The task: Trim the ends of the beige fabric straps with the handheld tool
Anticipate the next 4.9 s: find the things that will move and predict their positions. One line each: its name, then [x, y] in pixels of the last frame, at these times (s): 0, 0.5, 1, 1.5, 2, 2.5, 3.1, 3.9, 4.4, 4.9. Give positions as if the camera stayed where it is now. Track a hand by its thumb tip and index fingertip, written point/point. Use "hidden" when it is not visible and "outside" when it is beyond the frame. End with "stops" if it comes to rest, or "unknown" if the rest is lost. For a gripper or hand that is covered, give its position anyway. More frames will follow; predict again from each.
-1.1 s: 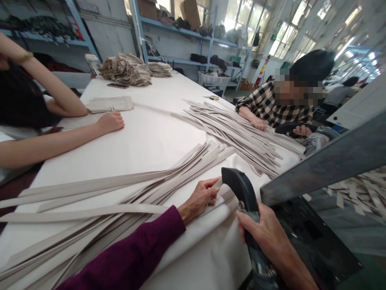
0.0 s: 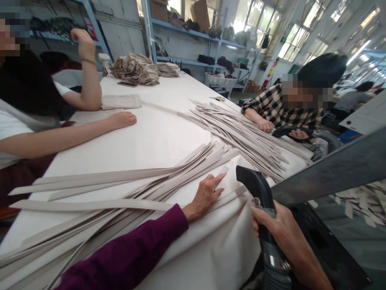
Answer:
black handheld trimmer with hose: [264, 198] [254, 211] [249, 186] [255, 203] [242, 204] [247, 192] [240, 203] [242, 188] [248, 210] [285, 221]
beige fabric strap: [128, 203] [126, 199] [129, 195] [125, 200] [124, 200] [127, 199] [125, 199] [120, 199] [119, 200] [120, 204]
left hand: [223, 189]/[228, 176] [217, 184]/[220, 174] [221, 182]/[228, 181] [214, 181]/[215, 189] [216, 186]/[218, 184] [219, 188]/[224, 188] [212, 186]/[219, 181] [216, 193]/[226, 185] [215, 192]/[223, 189] [218, 189]/[223, 187]
right hand: [252, 205]/[257, 215] [242, 224]/[249, 238] [239, 195]/[244, 203] [241, 213]/[247, 223] [231, 213]/[235, 219] [236, 204]/[241, 211] [230, 215]/[235, 222] [232, 199]/[236, 203] [240, 220]/[243, 230] [270, 231]/[276, 242]

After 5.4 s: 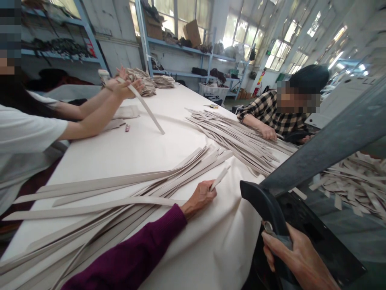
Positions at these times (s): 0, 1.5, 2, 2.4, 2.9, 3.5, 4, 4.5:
black handheld trimmer with hose: [274, 219] [246, 182] [254, 182] [258, 205] [245, 194] [270, 195] [252, 198] [247, 194]
beige fabric strap: [127, 201] [132, 192] [128, 194] [118, 200] [118, 195] [145, 196] [145, 191] [145, 191]
left hand: [216, 192]/[219, 193] [217, 185]/[222, 176] [215, 178]/[222, 185] [216, 180]/[211, 186] [219, 192]/[224, 177] [231, 190]/[237, 190] [198, 170]/[198, 169] [203, 168]/[204, 167]
right hand: [262, 230]/[266, 240] [236, 193]/[239, 198] [240, 186]/[243, 190] [246, 218]/[251, 229] [235, 203]/[239, 209] [255, 207]/[261, 218] [243, 209]/[248, 219] [238, 204]/[243, 214]

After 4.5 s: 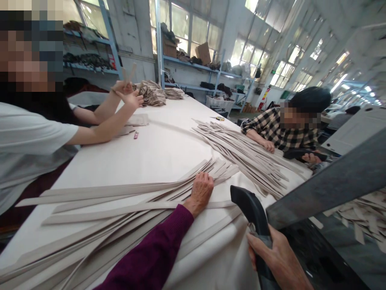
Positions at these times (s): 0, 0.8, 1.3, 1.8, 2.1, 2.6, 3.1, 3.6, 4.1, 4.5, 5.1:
black handheld trimmer with hose: [258, 219] [249, 213] [257, 199] [264, 212] [266, 216] [253, 214] [258, 201] [260, 210] [268, 209] [258, 203] [266, 208]
beige fabric strap: [202, 176] [215, 189] [221, 196] [220, 192] [218, 191] [222, 193] [224, 195] [225, 197] [225, 193] [225, 195] [231, 201]
left hand: [209, 183]/[210, 181] [224, 187]/[225, 185] [231, 199]/[235, 191] [224, 184]/[231, 193] [227, 191]/[226, 192] [228, 200]/[233, 185] [229, 202]/[235, 188] [229, 202]/[235, 188] [229, 201]/[234, 187] [230, 202]/[235, 187] [226, 193]/[226, 193]
right hand: [248, 230]/[254, 243] [238, 224]/[242, 232] [246, 207]/[250, 213] [253, 222]/[258, 233] [255, 230]/[261, 241] [242, 223]/[247, 233] [247, 217]/[252, 225] [248, 222]/[254, 230] [254, 219]/[259, 228] [246, 216]/[252, 226] [254, 221]/[260, 233]

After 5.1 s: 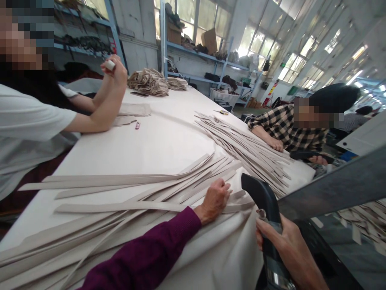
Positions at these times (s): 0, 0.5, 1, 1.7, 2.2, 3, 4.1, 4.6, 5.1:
black handheld trimmer with hose: [270, 207] [260, 213] [247, 212] [260, 203] [274, 209] [264, 221] [261, 218] [258, 216] [260, 198]
beige fabric strap: hidden [200, 170] [217, 185] [225, 189] [230, 189] [233, 197] [230, 194] [227, 192] [230, 194]
left hand: [228, 189]/[228, 188] [206, 175]/[205, 182] [223, 191]/[222, 191] [228, 193]/[230, 195] [231, 187]/[232, 200] [237, 199]/[245, 201] [237, 199]/[242, 189] [235, 200]/[240, 186] [236, 200]/[240, 185]
right hand: [257, 219]/[262, 231] [247, 226]/[253, 239] [236, 222]/[240, 226] [246, 213]/[251, 221] [260, 217]/[265, 225] [250, 229]/[255, 236] [247, 229]/[252, 239] [243, 223]/[245, 230] [247, 208]/[250, 215]

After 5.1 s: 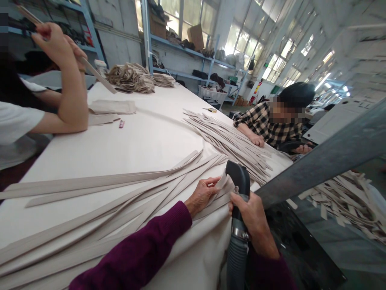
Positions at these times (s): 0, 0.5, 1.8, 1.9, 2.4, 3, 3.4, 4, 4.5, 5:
black handheld trimmer with hose: [243, 187] [255, 200] [264, 193] [265, 192] [265, 186] [256, 189] [255, 194] [257, 179] [262, 200] [256, 200]
beige fabric strap: [217, 185] [225, 192] [223, 194] [223, 194] hidden hidden hidden hidden hidden hidden
beige fabric strap: hidden hidden [224, 165] [225, 163] [231, 168] [226, 170] [226, 173] [229, 178] [227, 173] [225, 174]
left hand: [223, 191]/[226, 178] [226, 199]/[235, 190] [228, 172]/[229, 168] [229, 169]/[230, 168] [234, 169]/[238, 165] [232, 174]/[232, 163] [230, 175]/[232, 166] [233, 180]/[235, 172] [230, 174]/[230, 179] [231, 179]/[235, 168]
right hand: [232, 197]/[235, 203] [242, 209]/[246, 216] [252, 203]/[254, 214] [251, 204]/[254, 214] [250, 197]/[253, 207] [242, 198]/[246, 207] [244, 200]/[247, 208] [245, 192]/[249, 200] [248, 210]/[252, 222] [244, 213]/[246, 222]

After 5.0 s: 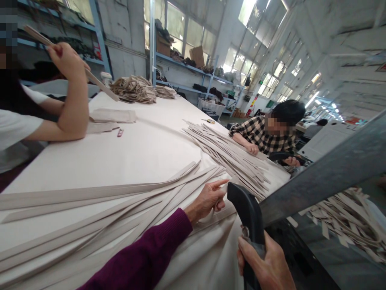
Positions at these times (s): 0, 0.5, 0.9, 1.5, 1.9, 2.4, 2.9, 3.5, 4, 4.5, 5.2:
black handheld trimmer with hose: [253, 219] [254, 216] [259, 213] [260, 223] [252, 219] [252, 212] [260, 222] [254, 214] [249, 217] [237, 212] [237, 198]
beige fabric strap: [222, 188] [222, 189] [224, 189] [222, 190] [223, 197] [227, 205] [219, 195] [221, 204] [221, 204] hidden hidden
beige fabric strap: hidden hidden hidden hidden hidden hidden hidden hidden [206, 184] [213, 189] [215, 192]
left hand: [228, 194]/[232, 182] [228, 191]/[233, 189] [227, 194]/[231, 186] [227, 198]/[229, 195] [231, 202]/[235, 202] [231, 211]/[238, 209] [221, 204]/[229, 192] [215, 198]/[219, 199] [208, 193]/[210, 189] [217, 196]/[224, 189] [218, 198]/[223, 188]
right hand: [241, 233]/[244, 244] [240, 228]/[243, 238] [242, 224]/[246, 236] [246, 234]/[248, 243] [239, 229]/[243, 237] [239, 223]/[243, 231] [246, 234]/[249, 244] [241, 224]/[245, 234] [236, 229]/[239, 238] [226, 225]/[230, 235] [228, 210]/[231, 218]

